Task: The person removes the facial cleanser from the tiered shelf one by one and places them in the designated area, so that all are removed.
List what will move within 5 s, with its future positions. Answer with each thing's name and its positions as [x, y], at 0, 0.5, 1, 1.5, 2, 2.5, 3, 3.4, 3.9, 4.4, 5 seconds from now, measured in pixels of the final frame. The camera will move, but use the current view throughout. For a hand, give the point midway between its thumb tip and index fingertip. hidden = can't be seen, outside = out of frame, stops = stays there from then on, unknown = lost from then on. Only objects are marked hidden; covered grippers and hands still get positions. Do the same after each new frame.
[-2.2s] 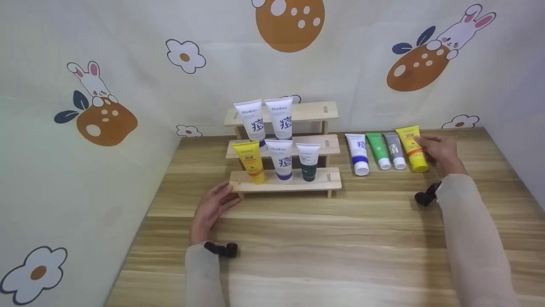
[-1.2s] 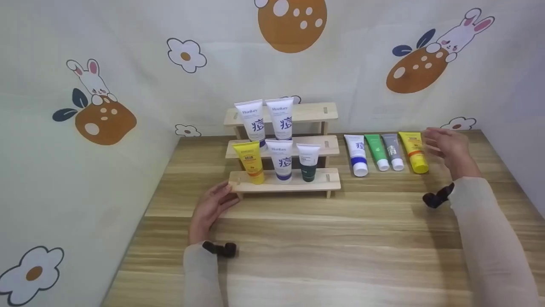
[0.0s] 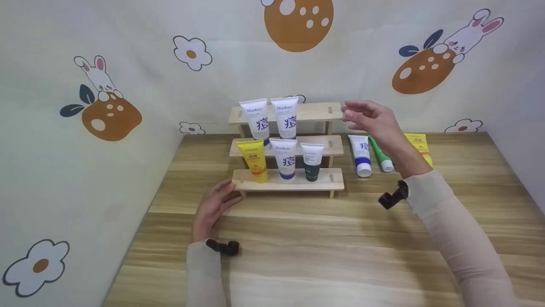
white and blue cleanser tube: [286, 119] [286, 119] [286, 119] [286, 118] [286, 118] [286, 118] [305, 114] [337, 114] [378, 111] [425, 111] [449, 123]
right hand: [342, 110] [311, 110] [293, 109] [285, 112] [285, 119] [286, 122] [303, 114] [335, 110] [376, 106] [422, 106] [451, 117]

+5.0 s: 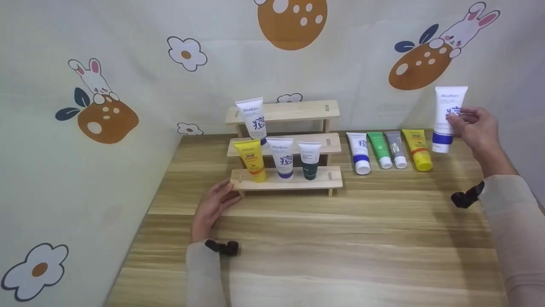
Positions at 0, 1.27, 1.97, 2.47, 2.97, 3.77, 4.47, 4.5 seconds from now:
white and blue cleanser tube: [446, 119] [444, 148] stops
right hand: [449, 113] [449, 141] [450, 145] [447, 137] [406, 114] [335, 102] [285, 102] [283, 102]

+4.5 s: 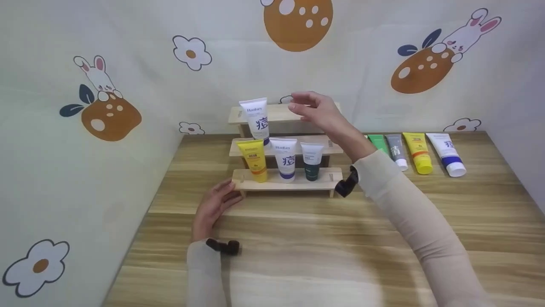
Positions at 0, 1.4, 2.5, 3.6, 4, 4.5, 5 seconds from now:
white and blue cleanser tube: [256, 120] [259, 119] [315, 112] [355, 145] [363, 158] [368, 180] [369, 194]
right hand: [287, 103] [258, 115] [315, 101] [356, 132] [365, 144] [370, 165] [370, 178]

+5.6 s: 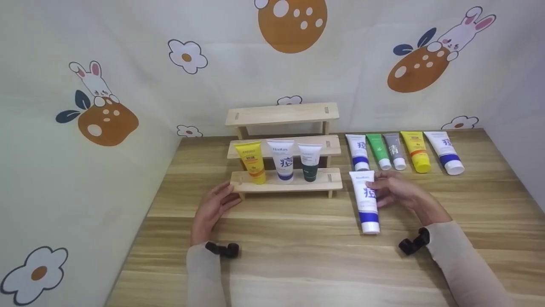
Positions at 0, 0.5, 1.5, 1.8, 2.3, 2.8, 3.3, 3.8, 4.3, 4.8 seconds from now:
right hand: [364, 186] [365, 185] [368, 181] [368, 181] [372, 170] [353, 170] [331, 163] [317, 164] [311, 163] [312, 163]

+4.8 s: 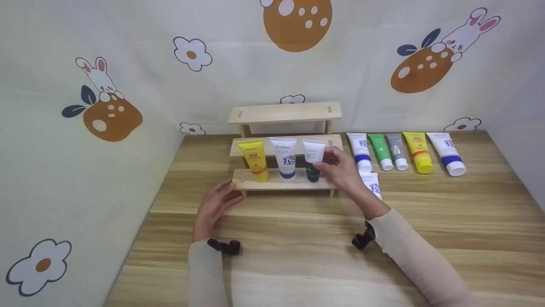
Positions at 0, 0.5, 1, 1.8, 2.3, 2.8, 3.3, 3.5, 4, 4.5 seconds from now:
white and dark green tube: [313, 161] [339, 155] [365, 162] [389, 171] [394, 181] [391, 190] [394, 194] stops
right hand: [314, 161] [339, 156] [365, 161] [392, 156] [394, 167] [390, 177] [391, 181] [391, 181] [394, 183] [375, 165]

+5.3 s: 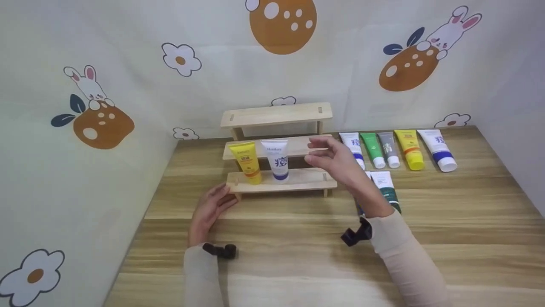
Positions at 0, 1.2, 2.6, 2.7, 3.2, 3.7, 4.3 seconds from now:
white and blue cleanser tube: [278, 159] [278, 160] [317, 167] [323, 169] [363, 168] [395, 167] [408, 181]
right hand: [306, 151] [274, 159] [315, 161] [322, 162] [364, 154] [400, 148] [410, 157]

